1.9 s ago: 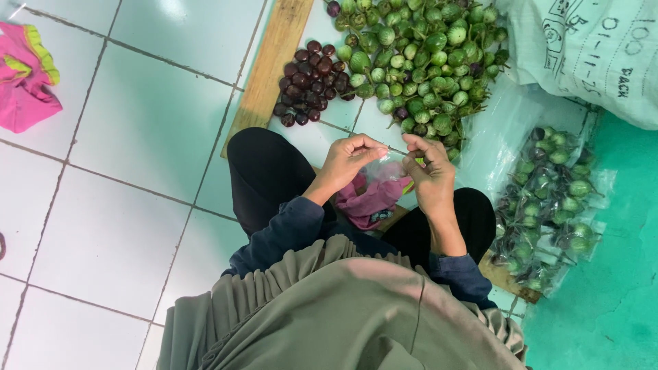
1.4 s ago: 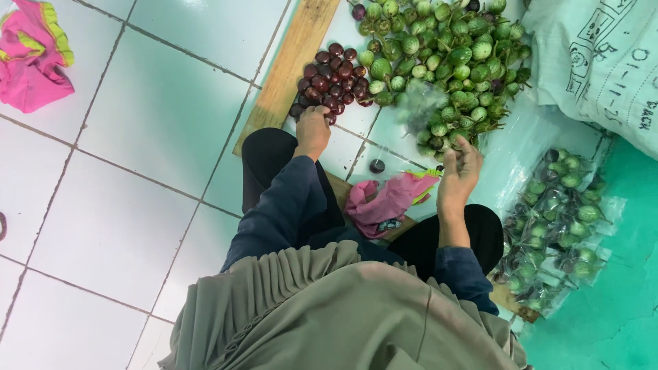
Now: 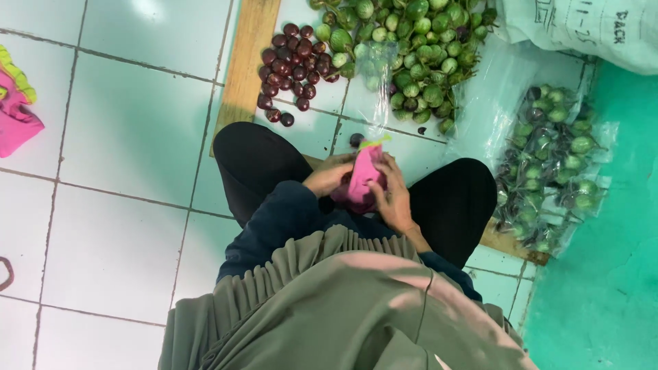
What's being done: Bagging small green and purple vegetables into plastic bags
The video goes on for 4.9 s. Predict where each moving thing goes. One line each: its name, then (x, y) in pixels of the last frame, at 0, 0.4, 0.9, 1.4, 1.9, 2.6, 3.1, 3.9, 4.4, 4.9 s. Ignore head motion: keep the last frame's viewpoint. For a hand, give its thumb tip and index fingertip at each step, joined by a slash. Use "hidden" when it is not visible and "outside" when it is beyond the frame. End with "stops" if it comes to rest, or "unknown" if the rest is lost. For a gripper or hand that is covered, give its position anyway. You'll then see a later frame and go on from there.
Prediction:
pink cloth with yellow-green trim: (363, 177) (367, 182) (368, 181) (361, 184) (374, 181) (364, 180) (369, 184) (374, 184) (377, 187) (383, 188)
left hand: (368, 164)/(367, 158) (374, 174)/(373, 168) (373, 182)/(374, 170) (366, 171)/(361, 170) (363, 164)/(358, 165) (361, 170)/(359, 164) (367, 171)/(362, 155) (371, 178)/(375, 156) (373, 181)/(378, 161) (370, 181)/(364, 160)
right hand: (370, 180)/(376, 164) (373, 180)/(376, 164) (371, 179)/(367, 167) (365, 182)/(368, 162) (382, 178)/(386, 160) (363, 179)/(372, 159) (381, 167)/(379, 164) (391, 167)/(388, 170) (391, 170)/(385, 175) (385, 178)/(386, 173)

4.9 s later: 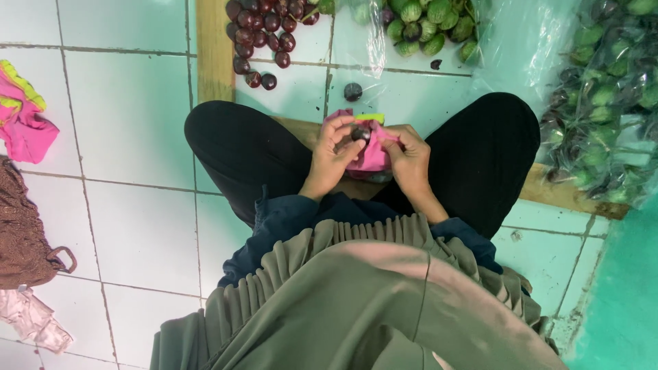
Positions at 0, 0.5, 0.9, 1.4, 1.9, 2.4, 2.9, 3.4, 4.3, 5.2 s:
pink cloth with yellow-green trim: (372, 150) (365, 149) (376, 144) (370, 151) (359, 148) (364, 149) (351, 148) (359, 151) (359, 150) (369, 147)
dark purple round vegetable: (360, 133) (360, 125) (361, 119) (361, 128) (361, 125) (361, 123) (361, 123) (360, 122) (361, 120) (359, 125)
left hand: (360, 143)/(350, 119) (364, 136)/(365, 124) (359, 112)/(359, 109) (368, 135)/(371, 125) (358, 124)/(360, 125) (359, 128)/(360, 121) (355, 124)/(356, 116) (359, 130)/(355, 116) (357, 132)/(358, 114) (359, 136)/(351, 101)
right hand: (379, 137)/(379, 130) (366, 149)/(369, 125) (390, 116)/(384, 110) (370, 138)/(370, 124) (362, 139)/(367, 111) (369, 126)/(370, 128) (355, 136)/(361, 110) (367, 127)/(365, 124) (363, 130)/(370, 114) (382, 119)/(383, 125)

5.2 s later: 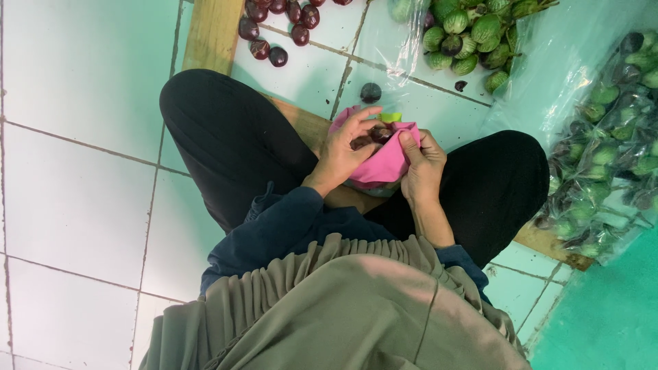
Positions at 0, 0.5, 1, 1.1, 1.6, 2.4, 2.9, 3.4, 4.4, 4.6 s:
clear plastic bag: (392, 39) (392, 39) (392, 39) (392, 39) (392, 39) (392, 39) (392, 39) (392, 39) (375, 25) (387, 26)
pink cloth with yellow-green trim: (382, 159) (381, 160) (375, 161) (375, 160) (379, 160) (379, 161) (372, 163) (364, 162) (356, 163) (363, 164)
dark purple round vegetable: (380, 134) (380, 137) (375, 128) (375, 129) (382, 134) (381, 135) hidden hidden (363, 137) (367, 130)
left hand: (376, 146)/(380, 105) (381, 142)/(383, 108) (378, 139)/(378, 112) (375, 134)/(377, 111) (387, 147)/(384, 110) (381, 144)/(383, 120) (378, 135)/(385, 125) (390, 139)/(377, 118) outside outside
right hand: (405, 132)/(403, 139) (399, 136)/(395, 128) (386, 137)/(391, 125) (387, 138)/(392, 125) (396, 134)/(398, 127) (391, 134)/(397, 126) (376, 145)/(387, 128) (381, 155)/(390, 143) (368, 146)/(372, 140) (373, 140)/(377, 135)

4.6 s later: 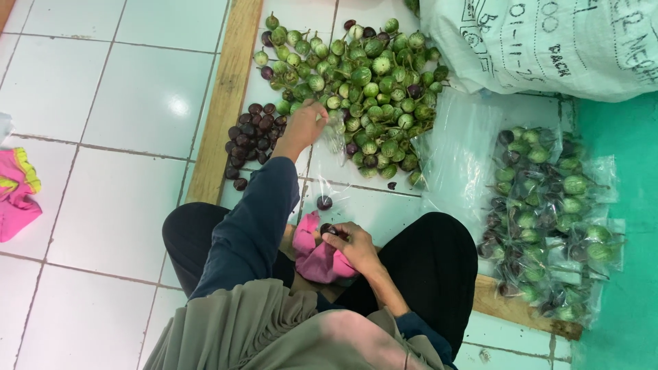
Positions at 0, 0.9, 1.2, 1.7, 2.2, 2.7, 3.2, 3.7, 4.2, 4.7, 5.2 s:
clear plastic bag: (329, 156) (328, 222) (328, 226) (325, 204) (306, 164) (310, 140) stops
pink cloth with yellow-green trim: (321, 257) (313, 268) (313, 268) (313, 268) (323, 259) (330, 255) (340, 265) (330, 249) (314, 250) (319, 248) (308, 250)
dark purple round vegetable: (328, 230) (361, 206) (350, 200) (329, 198) (309, 195) (312, 185) (314, 175) stops
small green eggplant with stem: hidden hidden hidden hidden hidden hidden hidden (335, 171) (328, 193) (321, 213) (320, 212)
left hand: (326, 119)/(323, 117) (333, 216)/(332, 215) (327, 221)/(325, 220) (315, 202)/(314, 201) (292, 149)/(292, 148) (352, 153)/(358, 145) (391, 157)/(393, 138) (333, 172)/(332, 160) (323, 220)/(326, 211) (320, 220)/(322, 199) (313, 217)/(315, 201)
right hand: (323, 236)/(330, 232) (359, 212)/(356, 212) (343, 210)/(349, 203) (344, 202)/(341, 189) (343, 232)/(343, 217) (344, 233)/(339, 232) (337, 239)/(342, 239) (351, 221)/(346, 221) (321, 232)/(315, 211) (344, 223)/(330, 216) (322, 222)/(306, 213)

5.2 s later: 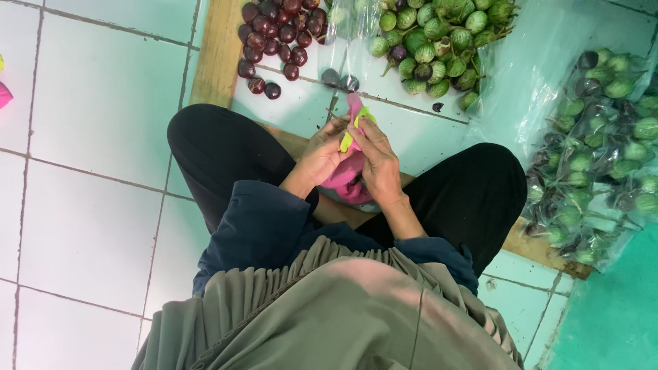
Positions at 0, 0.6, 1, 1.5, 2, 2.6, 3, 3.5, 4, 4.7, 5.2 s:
pink cloth with yellow-green trim: (347, 172) (348, 173) (355, 168) (353, 171) (350, 175) (347, 176) (354, 171) (355, 172) (357, 172) (355, 177) (366, 173)
small green eggplant with stem: (357, 129) (354, 126) (352, 125) (355, 132) (353, 131) (351, 129) (350, 128) (357, 134) (359, 137) (359, 153) (353, 145)
left hand: (350, 134)/(352, 115) (343, 128)/(347, 114) (343, 127)/(347, 108) (352, 132)/(355, 113) (356, 141)/(356, 116) (346, 129)/(348, 126) (341, 123)/(347, 121) (352, 131)/(358, 115) (362, 148)/(361, 119) (364, 164)/(358, 128) (362, 156)/(358, 119)
right hand: (364, 142)/(349, 128) (351, 146)/(344, 127) (382, 135)/(377, 116) (374, 137)/(368, 120) (365, 139)/(356, 129) (355, 146)/(349, 140) (365, 138)/(368, 135) (378, 134)/(380, 132) (375, 131)/(379, 127) (368, 135)/(371, 132) (391, 124)/(390, 145)

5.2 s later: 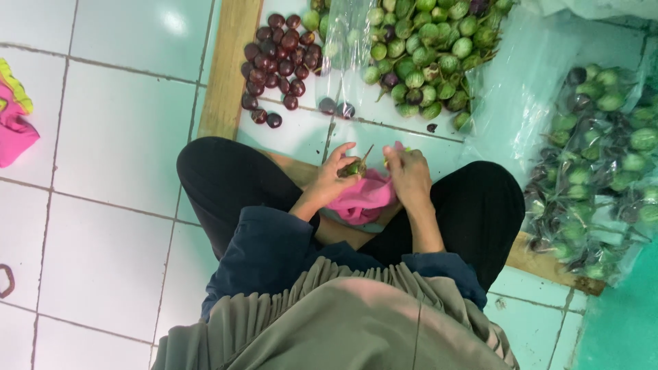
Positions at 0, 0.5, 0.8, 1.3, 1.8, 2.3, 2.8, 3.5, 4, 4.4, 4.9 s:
clear plastic bag: (347, 57) (347, 57) (351, 46) (351, 67) (355, 88) (338, 105) (329, 75) (340, 42) stops
dark purple round vegetable: (345, 110) (345, 110) (345, 110) (345, 116) (341, 122) (333, 129) (328, 113) (332, 105) stops
small green eggplant with stem: (352, 168) (375, 171) (372, 169) (375, 158) (388, 108) (340, 112) (325, 99) (331, 86) stops
small purple-green eggplant: (413, 96) (413, 96) (413, 96) (413, 96) (413, 96) (413, 96) (413, 96) (413, 96) (413, 96) (402, 102) (402, 104)
left hand: (359, 178)/(353, 143) (355, 77)/(359, 56) (329, 13)/outside (365, 36)/(358, 33) (352, 91)/(343, 93) (339, 103)/(333, 105) (328, 65)/(327, 61) (410, 110)/(400, 89) (395, 105)/(396, 81) (388, 107)/(381, 89) (391, 111)/(393, 93)
right hand: (385, 146)/(387, 165) (390, 147)/(390, 150) (386, 147)/(382, 149) (389, 141)/(384, 144) (436, 105)/(427, 100) (343, 85)/(339, 81) (388, 162)/(397, 153) (389, 180)/(395, 154) (387, 176)/(391, 151) (386, 171)/(384, 150) (386, 166)/(385, 139)

